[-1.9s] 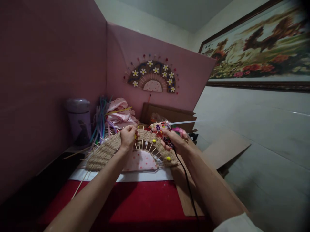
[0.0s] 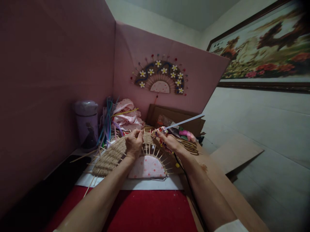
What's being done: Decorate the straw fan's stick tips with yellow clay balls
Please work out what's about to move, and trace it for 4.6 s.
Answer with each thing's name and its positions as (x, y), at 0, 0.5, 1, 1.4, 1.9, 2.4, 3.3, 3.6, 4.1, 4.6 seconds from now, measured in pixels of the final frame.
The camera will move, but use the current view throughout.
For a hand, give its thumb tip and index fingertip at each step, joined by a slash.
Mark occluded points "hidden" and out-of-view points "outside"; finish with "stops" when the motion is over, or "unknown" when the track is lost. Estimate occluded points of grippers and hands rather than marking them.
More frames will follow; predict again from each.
floral-patterned hot glue gun: (161, 134) (161, 134) (163, 132) (165, 132) (169, 132) (191, 137) hidden hidden hidden (217, 164)
left hand: (143, 130)/(143, 136) (143, 131)/(143, 136) (143, 130)/(144, 136) (145, 132)/(144, 134) (145, 134)/(144, 133) (145, 134)/(145, 134) (146, 131)/(144, 131) (146, 130)/(144, 130) (146, 132)/(148, 133) (148, 133)/(151, 133)
right hand: (157, 131)/(160, 143) (157, 131)/(160, 144) (162, 128)/(160, 137) (163, 128)/(162, 137) (169, 127)/(162, 136) (186, 146)/(186, 145) (163, 131)/(160, 131) (152, 126)/(152, 132) (147, 129)/(152, 133) (146, 129)/(153, 132)

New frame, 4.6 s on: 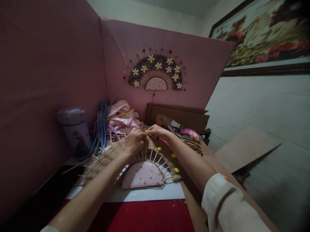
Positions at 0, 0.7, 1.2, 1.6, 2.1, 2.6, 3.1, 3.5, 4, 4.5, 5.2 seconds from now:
yellow clay lump: hidden hidden hidden hidden hidden hidden hidden hidden (123, 138) (130, 147) (151, 160)
left hand: (144, 136)/(148, 136) (145, 136)/(149, 139) (142, 137)/(148, 134) (142, 140)/(147, 138) (140, 138)/(146, 136) (141, 139)/(147, 136) (141, 138)/(145, 138) (136, 133)/(140, 127) (131, 137)/(127, 129) (135, 144)/(135, 145) (150, 159)/(152, 154)
right hand: (142, 132)/(150, 135) (143, 132)/(149, 135) (145, 133)/(148, 135) (145, 132)/(148, 135) (144, 131)/(147, 134) (145, 131)/(147, 134) (144, 131)/(147, 134) (145, 130)/(148, 134) (187, 134)/(187, 140) (206, 159)/(201, 157) (152, 166)/(152, 161)

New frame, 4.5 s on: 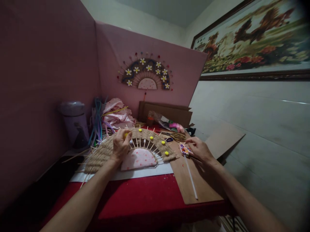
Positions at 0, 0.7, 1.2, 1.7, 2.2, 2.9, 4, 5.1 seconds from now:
yellow clay lump: (126, 135) (146, 142) (146, 145) (146, 146) (144, 147) (144, 147) (140, 146) (142, 156)
left hand: (131, 133)/(131, 134) (145, 141)/(146, 138) (149, 146)/(147, 144) (151, 145)/(149, 143) (150, 149)/(147, 145) (150, 148)/(147, 146) (147, 148)/(146, 144) (153, 148)/(150, 153)
right hand: (189, 142)/(185, 142) (147, 147)/(147, 143) (150, 149)/(149, 148) (152, 149)/(150, 149) (150, 150)/(149, 146) (151, 150)/(150, 149) (151, 150)/(153, 151) (149, 151)/(150, 150)

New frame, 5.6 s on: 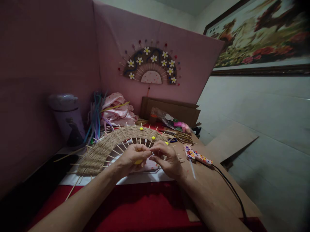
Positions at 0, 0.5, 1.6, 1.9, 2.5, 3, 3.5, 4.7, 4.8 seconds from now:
yellow clay lump: (139, 162) (140, 162) (138, 153) (136, 154) (137, 151) (137, 151) (136, 154) (140, 162) (139, 162)
left hand: (153, 151)/(148, 157) (152, 151)/(150, 159) (145, 144)/(149, 142) (144, 142)/(147, 142) (142, 139)/(147, 141) (142, 139)/(146, 140) (144, 141)/(147, 146) (152, 151)/(148, 158) (152, 151)/(148, 158)
right hand: (149, 157)/(150, 155) (151, 154)/(150, 152) (155, 149)/(156, 149) (156, 149)/(156, 149) (155, 149)/(155, 150) (155, 150)/(155, 150) (154, 151)/(154, 151) (152, 155)/(149, 153) (152, 156)/(149, 153)

